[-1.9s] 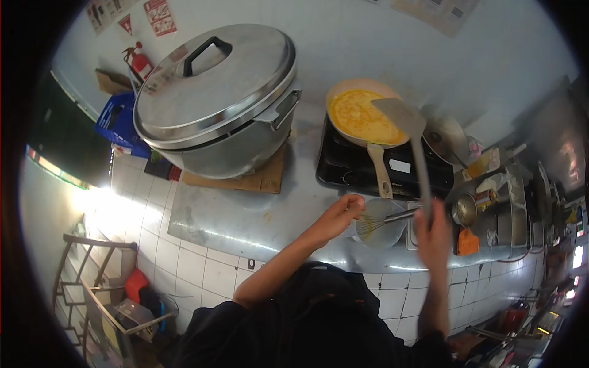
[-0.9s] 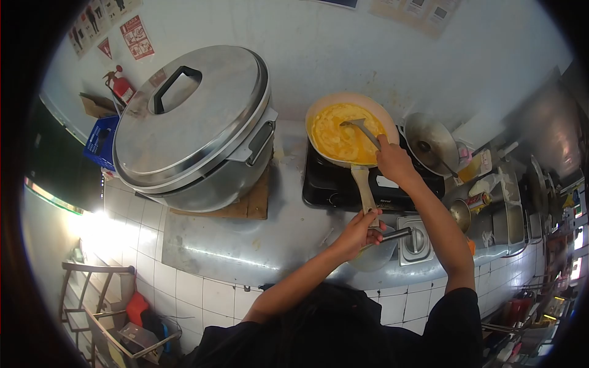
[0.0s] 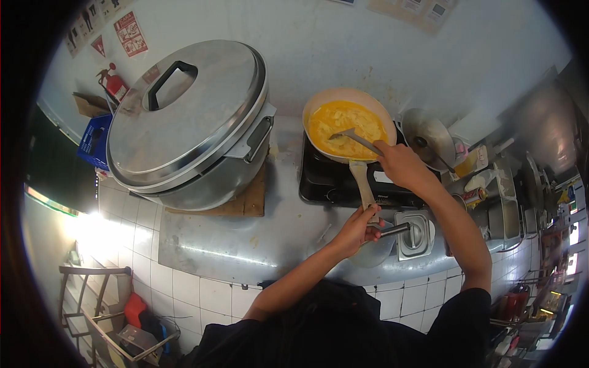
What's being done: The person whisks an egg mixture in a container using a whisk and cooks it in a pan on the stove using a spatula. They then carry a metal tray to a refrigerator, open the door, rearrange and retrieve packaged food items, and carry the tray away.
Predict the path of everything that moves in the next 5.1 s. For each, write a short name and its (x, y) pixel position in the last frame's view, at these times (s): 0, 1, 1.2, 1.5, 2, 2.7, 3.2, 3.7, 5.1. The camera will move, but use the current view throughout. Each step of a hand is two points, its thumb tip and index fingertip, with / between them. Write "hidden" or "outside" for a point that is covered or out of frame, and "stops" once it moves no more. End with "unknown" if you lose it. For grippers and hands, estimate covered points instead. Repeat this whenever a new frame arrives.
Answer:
grey spatula: (356, 138) (346, 123) (353, 110) (369, 116) (387, 142) (367, 127) (356, 132) (359, 172) (462, 286)
left hand: (374, 205)/(379, 209) (371, 206)/(380, 213) (370, 205)/(380, 212) (369, 205)/(381, 212) (369, 205)/(381, 212) (372, 206)/(381, 213) (358, 203)/(363, 211) (346, 196)/(357, 207) outside
right hand: (383, 158)/(380, 146) (370, 144)/(365, 133) (381, 132)/(372, 121) (395, 132)/(390, 125) (417, 157)/(414, 148) (381, 153)/(382, 142) (374, 153)/(373, 140) (372, 199)/(373, 185) outside

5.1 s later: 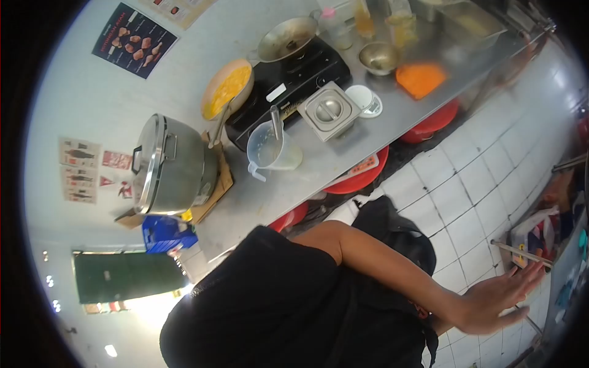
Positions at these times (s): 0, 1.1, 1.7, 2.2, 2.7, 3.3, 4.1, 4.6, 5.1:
small clear plastic scrap: hidden hidden (537, 115) (537, 115) (537, 115) (559, 100) (561, 69) hidden hidden
left hand: (518, 302)/(532, 274) (562, 129)/(558, 138) (523, 97)/(520, 97) (546, 90)/(544, 91) (555, 82)/(555, 81) (559, 85)/(558, 85) unknown
right hand: (528, 316)/(550, 272) (574, 135)/(569, 140) unknown

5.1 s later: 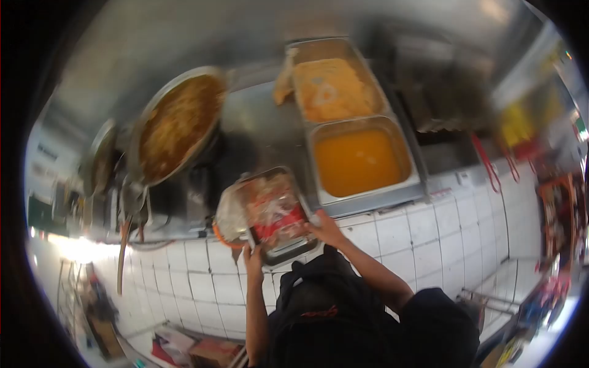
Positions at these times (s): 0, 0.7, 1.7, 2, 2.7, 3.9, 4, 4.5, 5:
small clear plastic scrap: (314, 220) (319, 223) (261, 252) (197, 294) (122, 313) (86, 325) (89, 333) (102, 358) hidden
rectangular steel tray: (277, 213) (285, 220) (209, 281) (174, 324) (120, 337) (93, 341) (96, 347) hidden hidden
rectangular steel tray: (278, 218) (285, 223) (220, 274) (183, 317) (126, 334) (95, 339) (98, 345) hidden hidden
clear and red bag of raw meat: (271, 208) (278, 212) (208, 271) (173, 316) (122, 335) (97, 341) (100, 347) hidden hidden
left hand: (261, 246)/(259, 240) (268, 248)/(265, 240) (214, 320)/(208, 312) (188, 349)/(185, 345) (127, 352)/(131, 350) (96, 341)/(98, 343) (97, 345)/(100, 348) unknown
right hand: (307, 225)/(317, 211) (312, 231)/(326, 220) (245, 272)/(250, 268) (186, 312)/(188, 306) (115, 323)/(116, 319) (85, 330)/(85, 328) (87, 336)/(88, 335) unknown

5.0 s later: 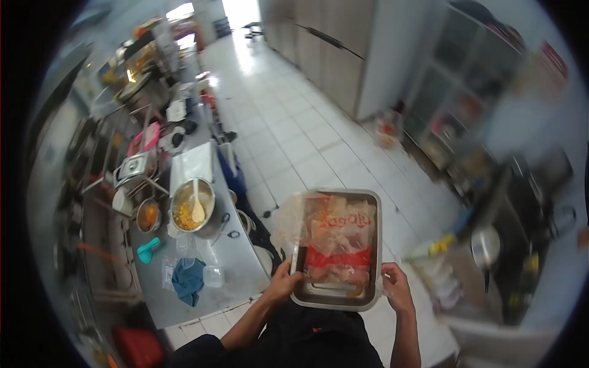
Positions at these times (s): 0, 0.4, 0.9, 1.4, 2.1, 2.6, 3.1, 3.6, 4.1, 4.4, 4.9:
small clear plastic scrap: (382, 283) (385, 164) (336, 61) (305, 39) (279, 31) (278, 27) (268, 18) (261, 12) (255, 7) (257, 6) (260, 4)
rectangular steel tray: (337, 249) (336, 137) (307, 66) (284, 41) (265, 30) (274, 25) (273, 17) (265, 8) (266, 4) stops
rectangular steel tray: (337, 252) (337, 139) (307, 66) (284, 41) (264, 30) (274, 25) (272, 18) (264, 8) (265, 4) stops
clear and red bag of raw meat: (337, 239) (333, 130) (304, 64) (282, 39) (264, 29) (275, 24) (275, 16) (267, 7) outside outside outside
steel refrigerator door: (348, 23) (348, 23) (348, 23) (348, 23) (359, 9) (341, 19) (344, 23) outside stops
left hand: (304, 275)/(309, 260) (319, 152)/(318, 143) (301, 76)/(297, 75) (278, 46)/(275, 46) (256, 33)/(255, 33) (262, 27)/(266, 26) (262, 19)/(268, 19) (256, 11)/(260, 10) (258, 8)/(263, 6) (262, 9)/(266, 7) (264, 7)/(269, 5)
right hand: (381, 279)/(378, 273) (377, 148)/(371, 150) (335, 58)/(333, 61) (314, 31)/(311, 35) (326, 35)/(328, 35) (298, 51)/(300, 55) (270, 56)/(270, 66) outside outside outside outside

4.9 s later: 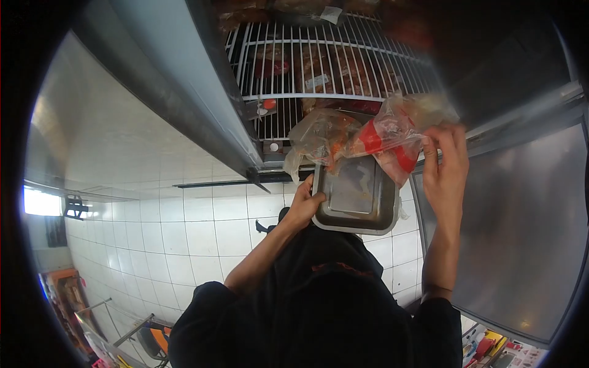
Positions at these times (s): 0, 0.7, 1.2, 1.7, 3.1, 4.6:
small clear plastic scrap: (402, 211) (402, 250) (395, 242) (403, 223) (407, 170) hidden
rectangular steel tray: (356, 177) (366, 200) (357, 196) (368, 178) (376, 133) (455, 129)
rectangular steel tray: (356, 179) (365, 203) (357, 200) (366, 183) (373, 138) (366, 138)
clear and red bag of raw meat: (382, 138) (358, 184) (352, 180) (372, 177) (377, 132) (456, 126)
left hand: (325, 197)/(329, 180) (329, 218)/(333, 206) (327, 212)/(329, 201) (331, 204)/(337, 191) (340, 158)/(343, 142) (335, 140)/(336, 145)
right hand: (430, 140)/(428, 133) (333, 154)/(311, 130) (345, 151)/(330, 140) (372, 162)/(380, 160) (396, 178)/(412, 173) (491, 203)/(489, 192)

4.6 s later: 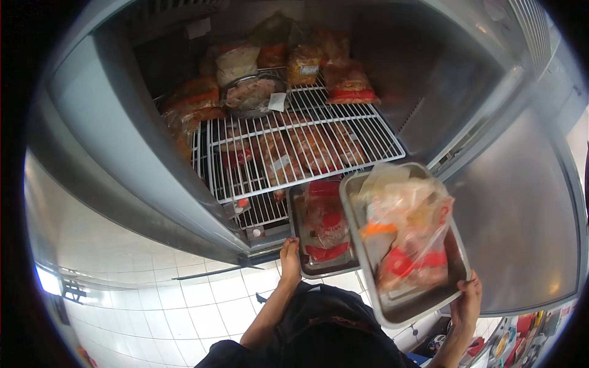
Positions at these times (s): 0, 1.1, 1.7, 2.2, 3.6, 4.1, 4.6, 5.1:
small clear plastic scrap: hidden (362, 241) (368, 233) (372, 225) (367, 242) (353, 244) (344, 263) (327, 316)
rectangular steel tray: (406, 244) (359, 121) stops
rectangular steel tray: (326, 228) (321, 229) (322, 225) (328, 221) (324, 229) (326, 225) (316, 243) (297, 291)
clear and red bag of raw meat: (410, 232) (356, 114) stops
flat plastic bag with red logo: (326, 222) (322, 222) (321, 218) (328, 215) (325, 222) (327, 216) (317, 234) (299, 282)
food packet with red stripe: (348, 83) (348, 83) (343, 66) (338, 68) (343, 59) hidden hidden hidden
left hand: (296, 240)/(299, 244) (292, 238)/(294, 244) (296, 242)/(303, 246) (300, 238)/(306, 244) (298, 243)/(289, 236) (301, 238)/(292, 234) (294, 262)/(289, 260) (273, 311)/(268, 309)
right hand: (459, 281)/(457, 267) (414, 135)/(423, 135) (338, 59)/(339, 59) (340, 65)/(341, 64) (385, 185)/(387, 178) (358, 241)/(358, 236) (368, 239)/(362, 235) (424, 322)/(421, 325)

